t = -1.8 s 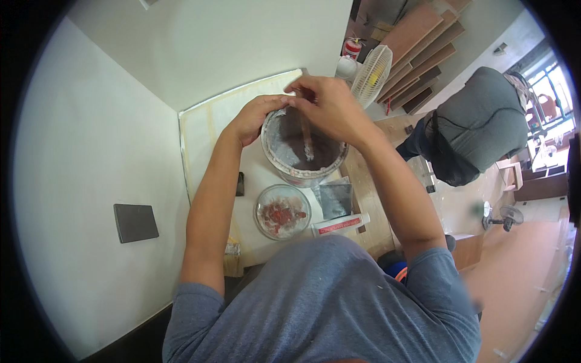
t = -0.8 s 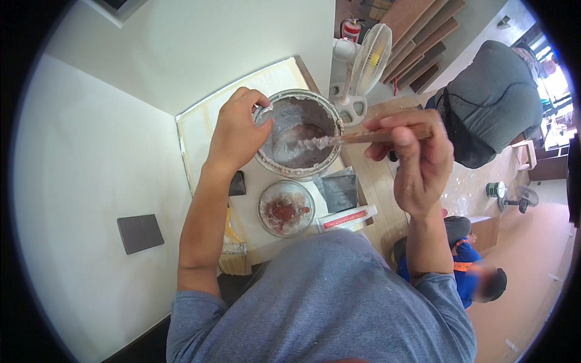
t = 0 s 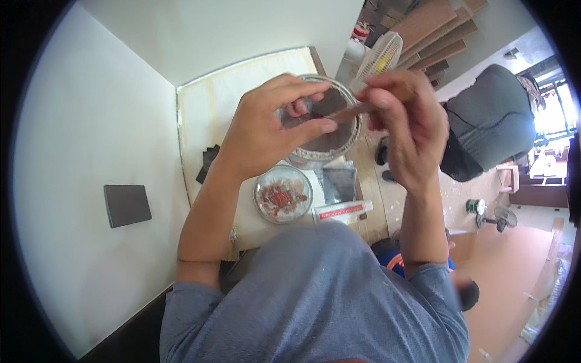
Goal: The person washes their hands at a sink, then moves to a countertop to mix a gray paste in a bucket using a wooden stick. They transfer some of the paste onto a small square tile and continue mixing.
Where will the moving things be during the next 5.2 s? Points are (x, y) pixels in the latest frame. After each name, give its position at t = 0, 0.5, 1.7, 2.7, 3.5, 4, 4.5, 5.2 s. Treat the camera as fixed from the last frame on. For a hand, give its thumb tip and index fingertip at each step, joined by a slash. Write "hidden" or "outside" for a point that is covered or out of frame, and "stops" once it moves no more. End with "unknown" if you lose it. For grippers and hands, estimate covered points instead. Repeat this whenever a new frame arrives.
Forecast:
wooden mixing stick: (343, 113) (298, 107) (275, 115) (279, 147) (268, 147) (268, 144) (276, 141) (278, 139)
dark flat scraper blade: (339, 184) (339, 184) (380, 155) (327, 114) (344, 104) (363, 113) (326, 128) (325, 116)
left hand: (323, 118)/(317, 94) (308, 111)/(306, 102) (254, 132)/(254, 117) (275, 169)/(267, 156) (253, 171)/(244, 156) (260, 155)/(264, 143) (278, 144)/(288, 132) (279, 149)/(285, 139)
right hand: (372, 95)/(371, 81) (349, 184)/(370, 170) (370, 160)/(370, 143) (328, 150)/(329, 116) (344, 109)/(345, 104) (364, 106)/(368, 108) (340, 142)/(332, 125) (331, 130)/(330, 116)

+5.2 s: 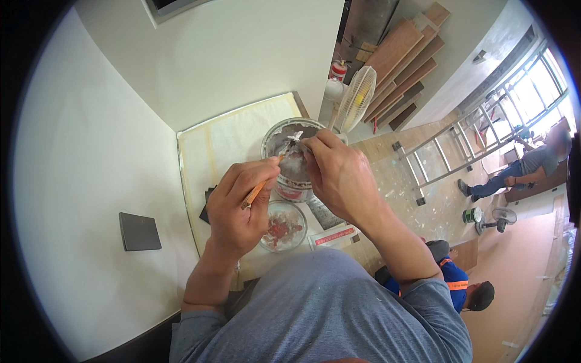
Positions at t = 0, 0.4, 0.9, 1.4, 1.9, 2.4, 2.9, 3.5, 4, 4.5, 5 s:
wooden mixing stick: (271, 169) (264, 170) (269, 163) (267, 163) (275, 162) (277, 169) (276, 167) (262, 175) (256, 171) (274, 175) (272, 176)
dark flat scraper blade: (304, 148) (309, 142) (323, 132) (314, 146) (301, 160) (302, 149) (302, 142) (307, 137) (318, 130) (307, 144) (306, 141)
left hand: (273, 177)/(277, 168) (261, 179)/(264, 170) (265, 169)/(273, 161) (269, 166)/(270, 162) (279, 172)/(276, 164) (282, 180)/(280, 170) (277, 180)/(277, 175) (264, 190)/(259, 184) (247, 187)/(249, 181) (271, 188)/(279, 176) (268, 197)/(276, 190)
right hand: (313, 161)/(311, 149) (317, 146)/(317, 140) (332, 134)/(332, 126) (326, 153)/(324, 143) (316, 172)/(313, 157) (314, 161)/(313, 151) (315, 152)/(316, 144) (317, 142)/(321, 141) (327, 134)/(330, 128) (321, 154)/(323, 145) (319, 148)/(321, 142)

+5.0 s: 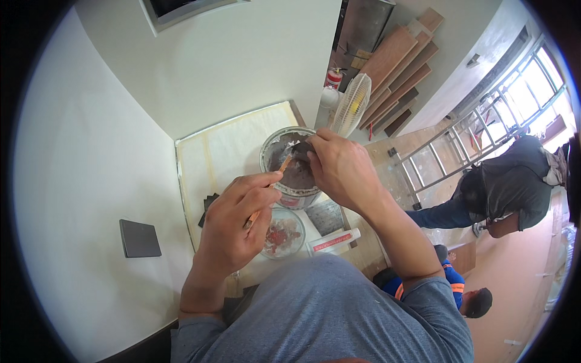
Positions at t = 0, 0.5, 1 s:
wooden mixing stick: (271, 184) (257, 185) (238, 172)
dark flat scraper blade: (303, 150) (313, 140) (316, 150)
left hand: (268, 204)/(275, 197) (246, 203)/(250, 198) (227, 184)/(230, 176)
right hand: (315, 156)/(317, 150) (320, 142)/(324, 138) (331, 150)/(326, 143)

